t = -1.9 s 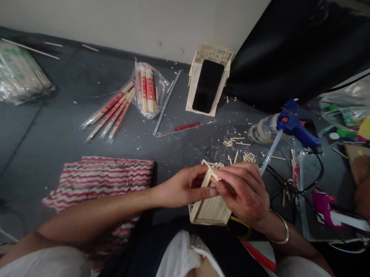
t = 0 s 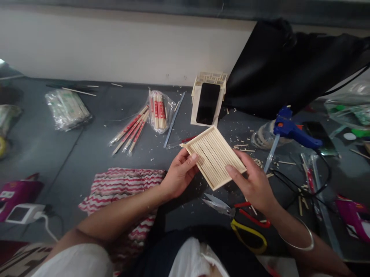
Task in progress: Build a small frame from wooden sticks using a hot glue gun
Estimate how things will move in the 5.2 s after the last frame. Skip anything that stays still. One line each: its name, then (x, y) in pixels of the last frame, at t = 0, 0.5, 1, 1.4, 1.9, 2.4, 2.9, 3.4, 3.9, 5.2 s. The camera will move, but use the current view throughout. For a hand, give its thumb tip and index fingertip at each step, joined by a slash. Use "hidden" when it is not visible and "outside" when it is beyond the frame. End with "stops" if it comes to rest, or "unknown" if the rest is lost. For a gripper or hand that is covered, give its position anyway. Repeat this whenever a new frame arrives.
wooden stick frame: (214, 157) (231, 172) (229, 173) (237, 183) (219, 183) (207, 159) (204, 155) (202, 152) (202, 150) (205, 164)
left hand: (203, 155)/(202, 148) (193, 174)/(186, 179) (205, 163)/(196, 156) (203, 163)/(195, 152) (206, 186)/(209, 175) (201, 157)/(203, 155) (202, 160)/(202, 154) (200, 158)/(200, 152) (201, 158)/(199, 151) (199, 163)/(202, 160)
right hand: (226, 164)/(225, 152) (246, 163)/(242, 159) (236, 160)/(234, 156) (240, 166)/(236, 159) (235, 152)/(227, 140) (219, 188)/(215, 178) (212, 181)/(211, 178) (213, 177)/(214, 176) (214, 180)/(218, 170) (204, 186)/(199, 186)

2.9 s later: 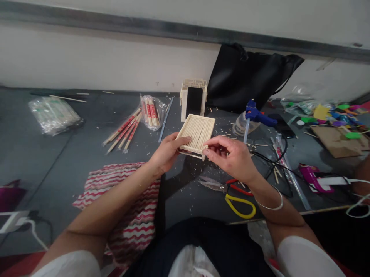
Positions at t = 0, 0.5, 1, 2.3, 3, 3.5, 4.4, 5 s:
wooden stick frame: (195, 134) (194, 132) (193, 132) (197, 143) (196, 143) (196, 143) (194, 135) (185, 127)
left hand: (194, 139)/(193, 138) (193, 138)/(191, 136) (193, 137)/(191, 136) (192, 145)/(194, 143) (192, 145)/(194, 142) (193, 145)/(194, 141) (189, 139)/(187, 138) (193, 139)/(188, 125)
right hand: (203, 150)/(203, 150) (204, 148)/(204, 150) (205, 149)/(207, 143) (197, 158)/(194, 159) (197, 158)/(194, 159) (197, 157)/(194, 159) (212, 138)/(208, 133) (205, 142)/(207, 129)

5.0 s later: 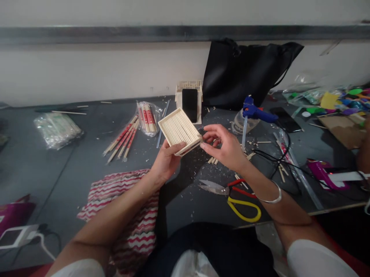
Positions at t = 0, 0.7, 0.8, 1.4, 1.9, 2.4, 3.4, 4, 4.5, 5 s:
left hand: (188, 143)/(183, 129) (194, 148)/(192, 132) (194, 148)/(191, 131) stops
right hand: (201, 145)/(202, 132) (204, 141)/(202, 139) stops

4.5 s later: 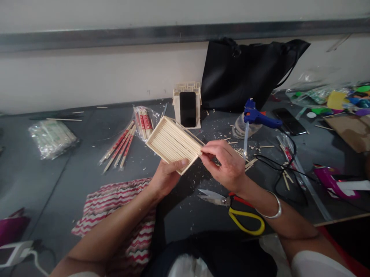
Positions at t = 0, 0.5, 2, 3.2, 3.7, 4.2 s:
wooden stick frame: (174, 144) (174, 144) (179, 150) (194, 177) (202, 188) (192, 210)
left hand: (190, 159)/(188, 140) (191, 159)/(188, 138) (193, 168)/(191, 150) (182, 155)/(187, 157) (191, 167)/(193, 159) (195, 173)/(196, 165)
right hand: (203, 152)/(199, 152) (203, 153)/(199, 153) (195, 149)/(205, 158) unknown

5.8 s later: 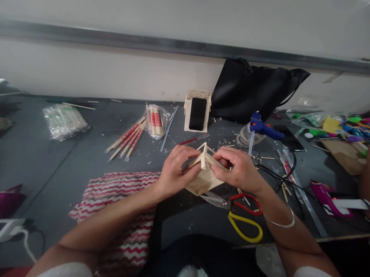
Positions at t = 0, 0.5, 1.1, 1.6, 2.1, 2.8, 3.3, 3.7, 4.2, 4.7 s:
wooden stick frame: (201, 175) (199, 179) (198, 183) (196, 184) (195, 186) (192, 184) stops
blue hot glue gun: (258, 125) (258, 125) (258, 125) (258, 125) (258, 125) (258, 125) (258, 125) (258, 125) (281, 122) (239, 154)
left hand: (200, 163)/(202, 156) (197, 160)/(201, 156) (199, 162)/(202, 159) (200, 161)/(202, 160) (199, 161)/(202, 161) (198, 160)/(196, 164) (193, 163)/(191, 157) (199, 162)/(202, 152) stops
right hand: (213, 164)/(215, 167) (208, 162)/(209, 163) (203, 161)/(201, 160) (205, 160)/(200, 160) (204, 158)/(201, 160) (199, 157)/(198, 159) (203, 163)/(199, 150) (272, 139)/(280, 114) (272, 135)/(274, 125) (231, 162)/(228, 169)

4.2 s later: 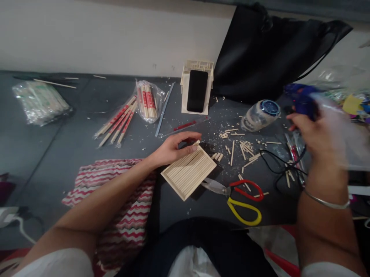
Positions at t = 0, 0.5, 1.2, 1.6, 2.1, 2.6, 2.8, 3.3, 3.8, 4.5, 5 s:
blue hot glue gun: (303, 99) (245, 139) (231, 138) stops
right hand: (285, 116)/(290, 104) (234, 149)/(230, 156) (226, 147)/(221, 162) (225, 146)/(222, 163) (225, 146)/(226, 164) (224, 147)/(224, 164) (224, 146)/(225, 164) (224, 147)/(226, 165) (224, 146)/(225, 164) (226, 145)/(228, 164) (226, 145)/(229, 163)

